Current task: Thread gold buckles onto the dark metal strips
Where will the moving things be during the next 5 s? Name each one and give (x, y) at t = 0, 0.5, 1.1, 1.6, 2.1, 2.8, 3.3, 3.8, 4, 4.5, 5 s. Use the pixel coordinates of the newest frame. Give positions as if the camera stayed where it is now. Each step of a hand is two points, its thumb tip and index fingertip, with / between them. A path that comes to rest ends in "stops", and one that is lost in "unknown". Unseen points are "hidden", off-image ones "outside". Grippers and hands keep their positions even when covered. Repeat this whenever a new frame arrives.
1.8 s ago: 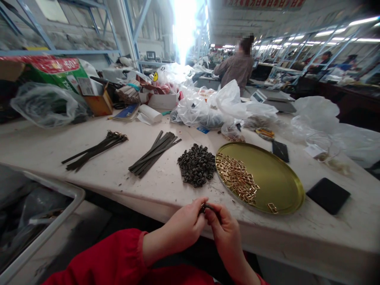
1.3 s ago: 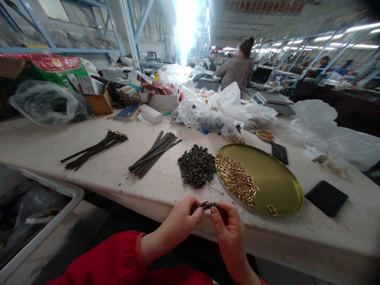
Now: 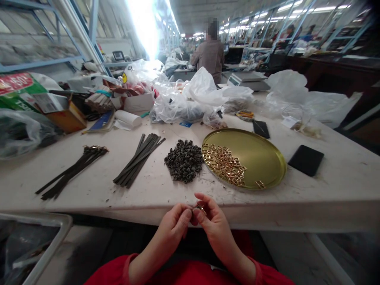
dark strip with gold buckle: (196, 210) (194, 209) (192, 219) (193, 226) (196, 235) (196, 225) (170, 192) (167, 192) stops
dark slotted strip: hidden hidden hidden hidden hidden hidden (143, 154) (145, 152) (145, 146) (157, 214) (159, 219)
left hand: (192, 209)/(194, 218) (194, 210)/(188, 213) (193, 223)/(190, 222) (188, 227)/(191, 225) (196, 235)/(193, 237) (194, 229)/(194, 235) (171, 188)/(169, 192) (148, 151)/(147, 151) (145, 147)/(149, 146) (172, 203)/(179, 201) (178, 209)/(183, 206)
right hand: (196, 209)/(196, 196) (196, 212)/(197, 198) (195, 219)/(194, 221) (197, 218)/(199, 225) (196, 234)/(199, 236) (201, 222)/(194, 219) (192, 188)/(193, 188) (189, 191)/(191, 184) (198, 183)/(198, 176) (196, 172)/(195, 176) (206, 179)/(205, 178)

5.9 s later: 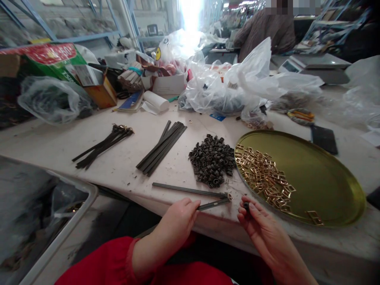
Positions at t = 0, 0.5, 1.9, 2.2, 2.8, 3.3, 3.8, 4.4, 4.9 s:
dark slotted strip: (197, 209) (216, 228) (231, 225) (223, 211) (231, 232) (236, 231) (221, 217) (218, 212) (223, 235)
small dark keeper loop: (246, 207) (247, 214) (223, 224) (217, 210) (224, 225) hidden hidden hidden hidden
gold buckle: hidden hidden hidden hidden hidden (241, 223) (232, 221) (225, 220) (234, 223)
left hand: (197, 212)/(202, 206) (212, 223)/(212, 237) (228, 225)/(229, 217) (220, 211)/(218, 216) (223, 233)/(224, 236) (248, 230)/(237, 232) (227, 221)/(224, 222) (223, 214)/(221, 220) (218, 231)/(219, 242)
right hand: (248, 205)/(244, 198) (251, 214)/(246, 205) (257, 214)/(248, 201) (267, 183)/(261, 182) (276, 188)/(268, 190) (247, 235)/(241, 239) (227, 226)/(227, 216) (228, 221)/(227, 211) (241, 231)/(236, 213)

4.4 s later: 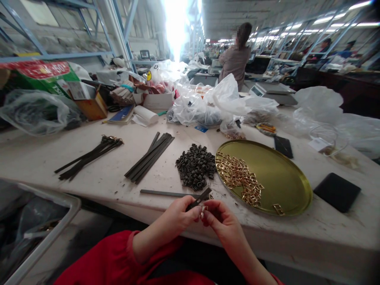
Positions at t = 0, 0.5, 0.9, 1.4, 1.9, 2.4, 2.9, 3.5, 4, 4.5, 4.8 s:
dark slotted strip: (195, 203) (196, 218) (195, 220) (195, 220) (195, 220) (198, 222) (195, 228) (196, 229) (199, 228) (198, 229) (196, 232)
gold buckle: (202, 212) (209, 212) (208, 218) (204, 218) (203, 218) (201, 221) (199, 229) (200, 231) (197, 233) stops
left hand: (200, 208)/(200, 213) (196, 221)/(198, 231) (194, 226)/(193, 239) (202, 222)/(202, 235) (201, 223)/(199, 233) (194, 224)/(198, 230) (193, 232)/(193, 239) (196, 236)/(198, 239) (201, 232)/(196, 237) (199, 230)/(194, 236) (198, 231)/(195, 237)
right hand: (204, 212)/(204, 206) (212, 216)/(211, 206) (210, 219)/(210, 213) (205, 220)/(205, 215) (204, 221)/(204, 213) (202, 224)/(203, 216) (200, 228)/(202, 224) (201, 227)/(201, 227) (202, 228)/(201, 231) (203, 233)/(200, 227) (205, 236)/(196, 234)

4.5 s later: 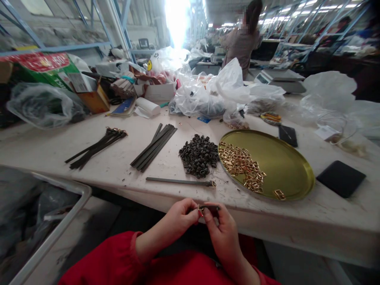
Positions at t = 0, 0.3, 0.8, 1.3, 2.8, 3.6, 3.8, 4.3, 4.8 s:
dark slotted strip: (201, 209) (199, 211) (201, 216) (200, 211) (197, 201) (196, 182) (197, 191) (201, 198) (199, 197)
gold buckle: (201, 211) (200, 212) (201, 215) (203, 208) (198, 200) (206, 182) (204, 189) (203, 193) (202, 197)
small dark keeper loop: hidden hidden hidden hidden hidden (208, 174) (204, 189) (203, 197) (201, 200)
left hand: (202, 210)/(197, 215) (201, 211)/(198, 216) (200, 218)/(200, 222) (202, 216)/(206, 214) (199, 198)/(200, 203) (195, 184)/(196, 190) (198, 190)/(201, 196) (200, 200)/(207, 205) (199, 204)/(201, 182)
right hand: (206, 212)/(203, 207) (208, 214)/(199, 213) (206, 221)/(205, 224) (206, 213)/(204, 210) (201, 193)/(199, 194) (207, 172)/(207, 176) (203, 189)/(206, 191) (202, 197)/(202, 198) (206, 196)/(203, 193)

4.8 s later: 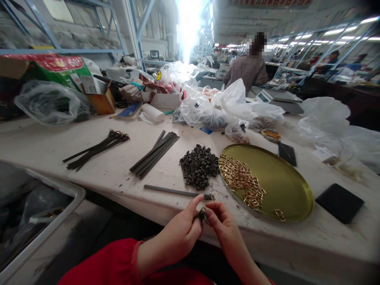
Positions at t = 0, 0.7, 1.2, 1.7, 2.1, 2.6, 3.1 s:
dark slotted strip: (200, 212) (199, 217) (201, 226) (204, 237) (205, 236) (202, 230) (203, 228)
gold buckle: (203, 212) (210, 217) (216, 221) (223, 231) (223, 234) (216, 232) (215, 229)
small dark keeper loop: (202, 215) (201, 217) (203, 226) (206, 236) (206, 236) (204, 231) hidden
left hand: (200, 219)/(202, 195) (197, 221)/(200, 218) (204, 228)/(203, 226) (206, 241)/(206, 237) (210, 241)/(206, 240) (206, 233)/(206, 229) (204, 229)/(204, 239)
right hand: (208, 211)/(204, 208) (206, 210)/(203, 210) (206, 219)/(206, 222) (209, 230)/(211, 234) (207, 236)/(211, 237) (208, 229)/(202, 227) (210, 228)/(203, 219)

